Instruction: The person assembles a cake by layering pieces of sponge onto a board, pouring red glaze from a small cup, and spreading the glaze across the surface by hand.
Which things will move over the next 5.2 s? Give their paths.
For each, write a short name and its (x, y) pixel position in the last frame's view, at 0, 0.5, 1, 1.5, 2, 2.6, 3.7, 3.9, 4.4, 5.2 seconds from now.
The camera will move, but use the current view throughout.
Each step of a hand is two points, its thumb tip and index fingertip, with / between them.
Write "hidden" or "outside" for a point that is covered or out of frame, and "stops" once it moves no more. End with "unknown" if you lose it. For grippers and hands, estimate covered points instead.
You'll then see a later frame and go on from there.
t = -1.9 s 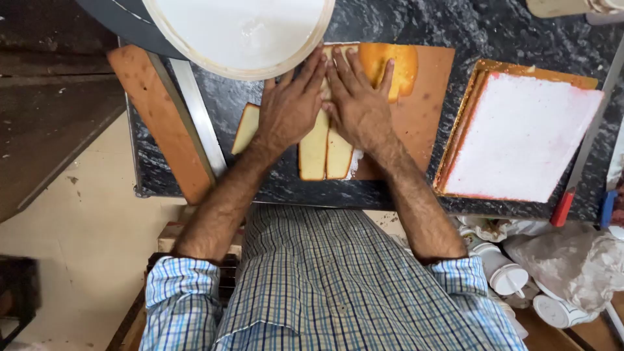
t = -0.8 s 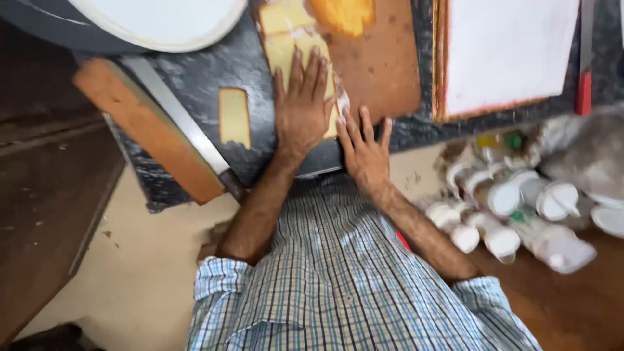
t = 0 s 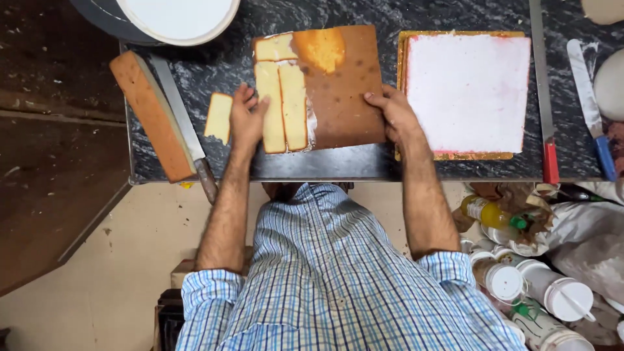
square sponge cake layer: (318, 90) (318, 92) (328, 86) (340, 75) (321, 109) (325, 109) (312, 123) (347, 135) (451, 120) (409, 121)
left hand: (268, 98)/(245, 82) (270, 92)/(258, 85) (285, 83)/(271, 66) (262, 104)/(252, 75) (264, 115)/(237, 94) (285, 72)/(281, 62) (277, 124)/(279, 108) (299, 138)/(302, 115) (384, 124)/(381, 105) (356, 109)/(333, 82)
right hand: (368, 95)/(364, 88) (405, 77)/(361, 66) (362, 82)/(357, 69) (384, 102)/(388, 70) (356, 119)/(381, 95) (334, 117)/(354, 92) (365, 136)/(372, 110) (411, 150)/(418, 122) (481, 139)/(491, 104) (410, 129)/(443, 87)

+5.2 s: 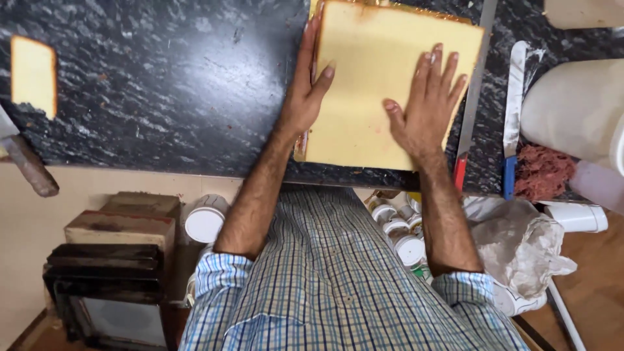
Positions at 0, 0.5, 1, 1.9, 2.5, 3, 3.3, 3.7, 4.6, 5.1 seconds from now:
square sponge cake layer: (385, 86) (384, 87) (337, 82) stops
small sponge slice: (33, 76) (33, 76) (33, 76) (33, 76) (33, 76) (33, 76) (33, 76) (2, 37) (417, 227) (405, 228)
left hand: (333, 63)/(308, 19) (340, 77)/(309, 33) (398, 157)/(410, 102) (400, 145)/(399, 83) (414, 68)/(411, 23) (357, 158)/(356, 108) (166, 48)/(140, 20) (29, 37)/outside (328, 130)/(332, 127) (326, 135)/(331, 130)
right hand: (387, 98)/(431, 53) (380, 79)/(409, 37) (524, 142)/(520, 110) (450, 139)/(455, 109) (400, 74)/(426, 35) (363, 146)/(394, 105) (391, 174)/(405, 158) (305, 197)/(310, 173) (413, 206)/(417, 196) (401, 205)/(403, 193)

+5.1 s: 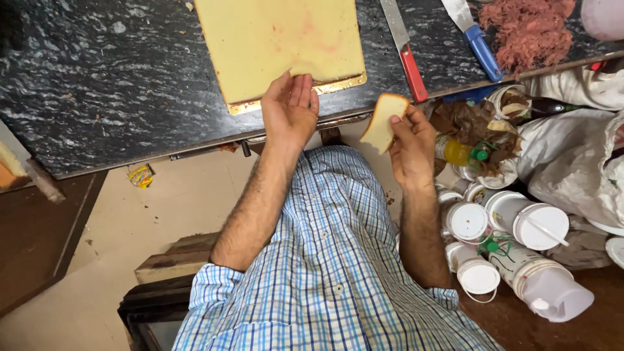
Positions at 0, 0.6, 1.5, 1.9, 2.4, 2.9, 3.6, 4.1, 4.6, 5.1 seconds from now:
small sponge slice: (384, 123) (381, 127) (318, 101) (293, 68) hidden hidden hidden hidden hidden hidden
blue-handled palette knife: (464, 18) (464, 18) (464, 18) (464, 18) (464, 18) (464, 18) (464, 18) (464, 18) (464, 18) outside
left hand: (284, 76)/(294, 74) (289, 68)/(294, 70) (261, 48)/(277, 43) (258, 54)/(271, 49) (258, 53)/(269, 42) (320, 99)/(296, 64) (321, 73)/(325, 33) (333, 57)/(291, 6) (322, 48)/outside (302, 97)/(297, 33)
right hand: (395, 117)/(393, 105) (392, 120)/(391, 108) (324, 94)/(319, 71) (308, 52)/(313, 25) (292, 81)/(290, 59) (357, 89)/(358, 62) (322, 102)/(334, 42) (330, 15)/outside (352, 26)/outside (456, 53)/(475, 16)

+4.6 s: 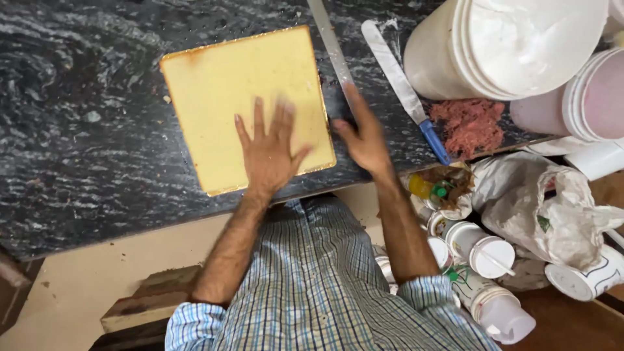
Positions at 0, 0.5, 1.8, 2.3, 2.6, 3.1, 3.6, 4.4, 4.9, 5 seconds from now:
blue-handled palette knife: (404, 90) (403, 78) outside hidden outside (605, 1) outside stops
small white bucket of red glaze: (575, 98) (575, 98) (575, 98) (575, 98) (575, 98) (575, 98) (595, 152) (490, 151) (286, 145) (271, 140)
left hand: (312, 140)/(278, 99) (295, 175)/(290, 126) (353, 74)/(325, 25) unknown
right hand: (337, 123)/(350, 88) (422, 137)/(435, 112) outside unknown

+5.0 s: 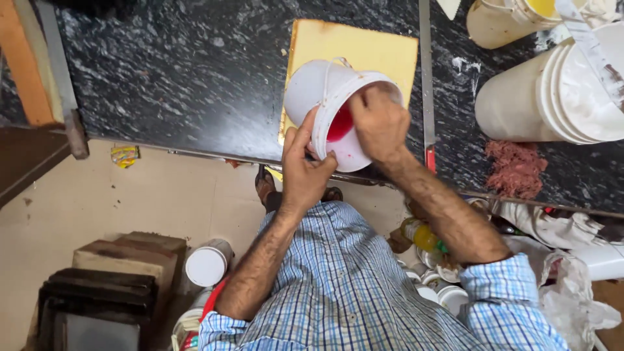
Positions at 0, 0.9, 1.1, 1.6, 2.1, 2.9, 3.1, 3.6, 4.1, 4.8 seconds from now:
small white bucket of red glaze: (343, 112) (253, 50) (239, 45) (248, 40) stops
small clear plastic cup: hidden (346, 82) (368, 82) (371, 90) (385, 51) outside (457, 0) (486, 17) (449, 20) (433, 40)
left hand: (330, 156)/(316, 107) (251, 92)/(215, 65) (239, 84)/(215, 75) (343, 140)/(303, 93) (351, 114)/(316, 64) (373, 62)/(325, 21) (407, 78)/(366, 30) (400, 94)/(371, 48) (375, 72)/(327, 18) (371, 105)/(330, 55)
right hand: (358, 106)/(355, 95) (364, 78)/(363, 66) (380, 78)/(380, 67) (388, 84)/(387, 72) (405, 42)/(406, 29) outside outside (512, 11)/outside (476, 5)/outside (459, 38)/(461, 22)

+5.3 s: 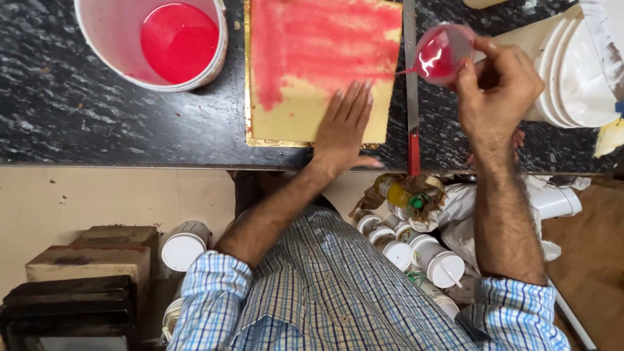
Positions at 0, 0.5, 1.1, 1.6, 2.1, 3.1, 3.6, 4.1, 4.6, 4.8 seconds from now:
small white bucket of red glaze: (152, 29) (152, 29) (152, 29) (152, 29) (152, 29) (180, 46) (164, 57) (169, 60) (121, 77) hidden
small clear plastic cup: (444, 54) (381, 61) (387, 92) (383, 109) (387, 129) (295, 109) (268, 88) (270, 88) (278, 89) (274, 94)
left hand: (378, 165)/(368, 94) (333, 145)/(274, 80) (373, 147)/(335, 90) (337, 147)/(280, 95) (314, 145)/(291, 90) (208, 105)/(135, 83) (211, 108)/(150, 87) (211, 112)/(153, 93) (114, 93)/(82, 89) (92, 79)/(97, 74)
right hand: (473, 57)/(474, 48) (411, 68)/(415, 55) (398, 98)/(402, 93) (401, 116)/(410, 113) (393, 140)/(402, 138) (310, 113)/(313, 90) (285, 90)/(284, 70) (288, 89)/(284, 69) (295, 89)/(292, 64) (290, 92)/(286, 66)

